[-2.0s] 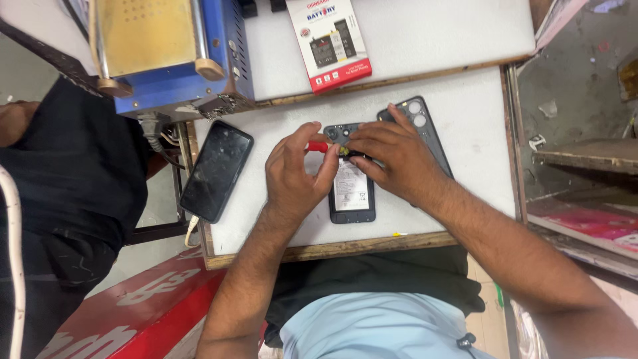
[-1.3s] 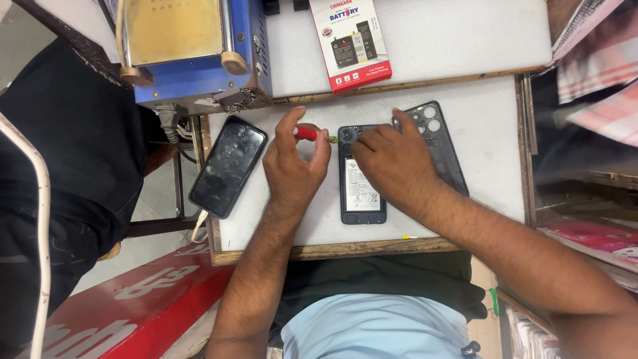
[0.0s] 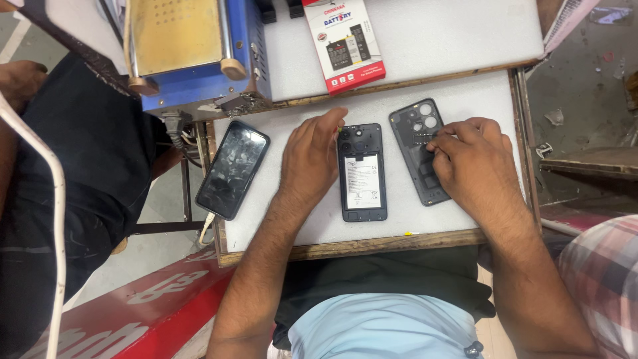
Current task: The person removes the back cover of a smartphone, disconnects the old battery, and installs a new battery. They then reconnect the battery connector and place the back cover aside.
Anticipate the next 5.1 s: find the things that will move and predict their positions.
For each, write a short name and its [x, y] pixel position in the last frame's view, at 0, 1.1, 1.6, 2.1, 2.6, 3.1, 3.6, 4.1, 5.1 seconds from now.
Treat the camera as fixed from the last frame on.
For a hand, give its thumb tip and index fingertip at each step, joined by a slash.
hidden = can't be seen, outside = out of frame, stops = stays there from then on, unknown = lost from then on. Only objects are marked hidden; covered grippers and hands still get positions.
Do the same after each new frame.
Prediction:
red-handled screwdriver: hidden hidden hidden hidden [329, 114] [328, 116] [330, 116] [334, 116] [349, 128]
left hand: [339, 133]/[340, 107] [345, 124]/[331, 101] [343, 117]/[345, 95] [340, 122]/[340, 96] [341, 119]/[327, 95] [341, 118]/[323, 96] [335, 124]/[345, 99] [341, 120]/[335, 92] [356, 129]/[356, 105]
right hand: [438, 154]/[432, 145] [558, 161]/[547, 149] [453, 114]/[435, 102] [377, 176]/[374, 141] [376, 178]/[372, 144] [375, 180]/[372, 146] [376, 181]/[373, 153] [383, 197]/[375, 155] [395, 145]/[391, 137]

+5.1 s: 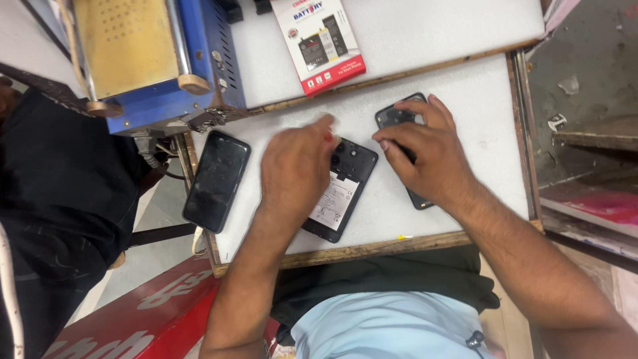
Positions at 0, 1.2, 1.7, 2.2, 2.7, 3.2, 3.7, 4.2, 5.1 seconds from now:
red-handled screwdriver: [329, 139] [327, 151] [307, 143] [316, 170] [326, 172] [334, 169] [343, 165] [336, 166] [333, 170]
left hand: [337, 138]/[333, 115] [335, 148]/[311, 129] [315, 140]/[291, 121] [324, 166]/[302, 149] [337, 167]/[315, 152] [360, 178]/[365, 162] [355, 170]/[346, 144] [355, 163]/[333, 142] [347, 168]/[331, 150]
right hand: [384, 148]/[379, 140] [369, 169]/[369, 143] [376, 153]/[373, 140] [399, 155]/[393, 150] [395, 147]/[389, 139] [373, 182]/[371, 168] [369, 182]/[365, 165] [366, 184]/[362, 166] [368, 172]/[361, 161]

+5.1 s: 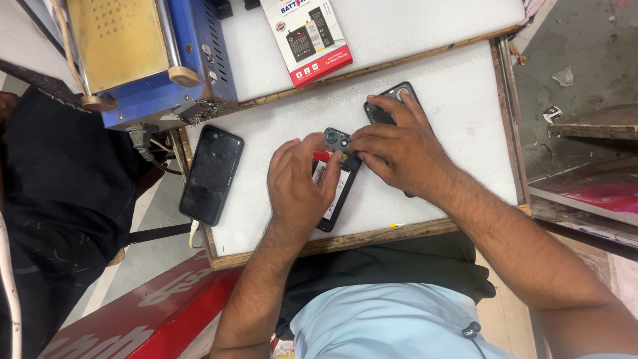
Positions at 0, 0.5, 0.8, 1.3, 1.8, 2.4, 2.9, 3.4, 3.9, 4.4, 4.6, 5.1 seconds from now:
red-handled screwdriver: [323, 157] [325, 158] [314, 155] [316, 130] [318, 130] [331, 123] [326, 126] [333, 123] [313, 146] [333, 142] [343, 139] [339, 134]
left hand: [338, 155]/[319, 136] [339, 156]/[317, 137] [330, 150]/[301, 131] [329, 127]/[306, 105] [330, 126]/[307, 104] [343, 127]/[328, 101] [347, 125]/[323, 105] [347, 124]/[329, 104] [326, 143]/[300, 124] [341, 144]/[330, 126] [355, 139]/[338, 121] [355, 137]/[336, 118]
right hand: [360, 160]/[354, 149] [357, 171]/[353, 151] [359, 165]/[361, 157] [379, 149]/[371, 140] [364, 161]/[362, 137] [365, 162]/[360, 136] [365, 158]/[362, 137] [367, 154]/[363, 134] [371, 148]/[372, 143] [370, 147]/[365, 137] [368, 154]/[366, 143] [364, 167]/[360, 143]

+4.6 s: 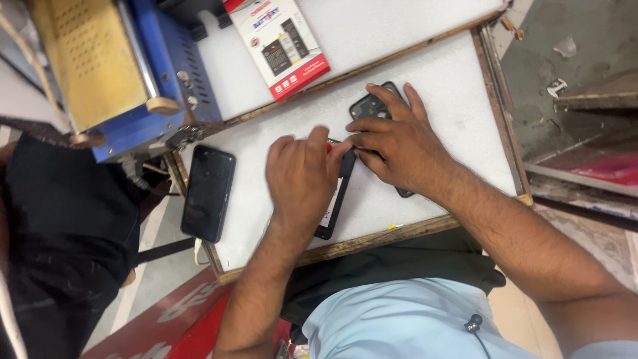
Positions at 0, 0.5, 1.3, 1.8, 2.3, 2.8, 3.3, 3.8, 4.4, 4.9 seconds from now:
red-handled screwdriver: [330, 148] [324, 144] [317, 147] [320, 156] [326, 150] [340, 152] hidden hidden hidden hidden
left hand: [342, 146]/[323, 130] [341, 144]/[319, 129] [336, 139]/[313, 129] [337, 150]/[306, 141] [341, 144]/[315, 133] [349, 152]/[338, 136] [374, 140]/[360, 128] [356, 147]/[375, 126] [353, 143]/[361, 124] [358, 151]/[355, 133]
right hand: [359, 158]/[357, 147] [357, 171]/[351, 147] [357, 161]/[351, 146] [357, 159]/[357, 150] [371, 128]/[370, 120] [372, 124]/[372, 117] [375, 146]/[365, 136] [373, 149]/[368, 139] [374, 158]/[371, 144] [370, 156]/[365, 138]

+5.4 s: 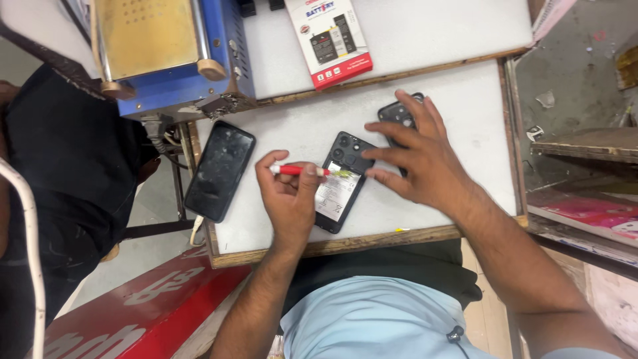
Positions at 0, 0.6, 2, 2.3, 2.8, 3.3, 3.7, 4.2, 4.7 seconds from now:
red-handled screwdriver: [305, 171] [329, 198] hidden [362, 160] [372, 168] [356, 157] [303, 177] [296, 182] [295, 180]
left hand: [311, 167]/[288, 152] [338, 196]/[315, 185] [382, 157]/[370, 140] [380, 167]/[382, 154] [371, 175]/[392, 158] [372, 157]/[358, 136] [307, 175]/[282, 158] [299, 180]/[276, 164] [299, 180]/[276, 165]
right hand: [370, 179]/[368, 160] [391, 187]/[388, 183] [370, 196]/[379, 159] [371, 197]/[379, 159] [367, 194]/[377, 160] [368, 192]/[378, 162] [373, 179]/[373, 166] [377, 176]/[371, 157] [409, 145]/[414, 135]

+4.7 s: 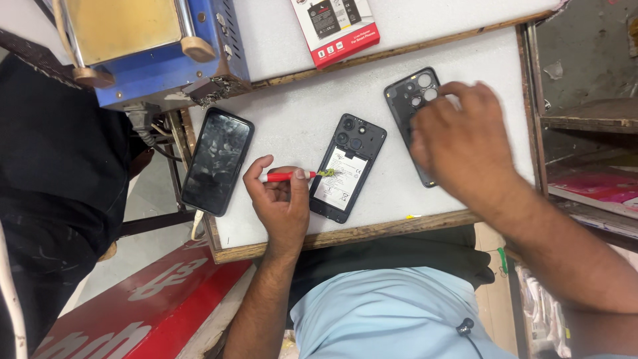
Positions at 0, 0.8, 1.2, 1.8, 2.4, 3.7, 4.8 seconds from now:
red-handled screwdriver: [295, 176] [272, 170] stops
opened smartphone with white battery: [347, 168] [345, 167] [343, 167] [351, 165] [349, 164] [367, 183] [362, 180]
black inner camera cover plate: [359, 137] [353, 131] [354, 131] [363, 116] [425, 117] stops
left hand: [299, 174]/[273, 159] [322, 186]/[292, 155] [363, 205]/[336, 168] [359, 200]/[335, 169] [355, 200]/[335, 168] [367, 180]/[370, 166] [338, 191]/[332, 183]
right hand: [417, 134]/[423, 122] [370, 154]/[362, 138] [360, 160]/[358, 140] [384, 140]/[370, 122] [409, 155]/[401, 136] [381, 149]/[352, 156] [409, 135]/[346, 143]

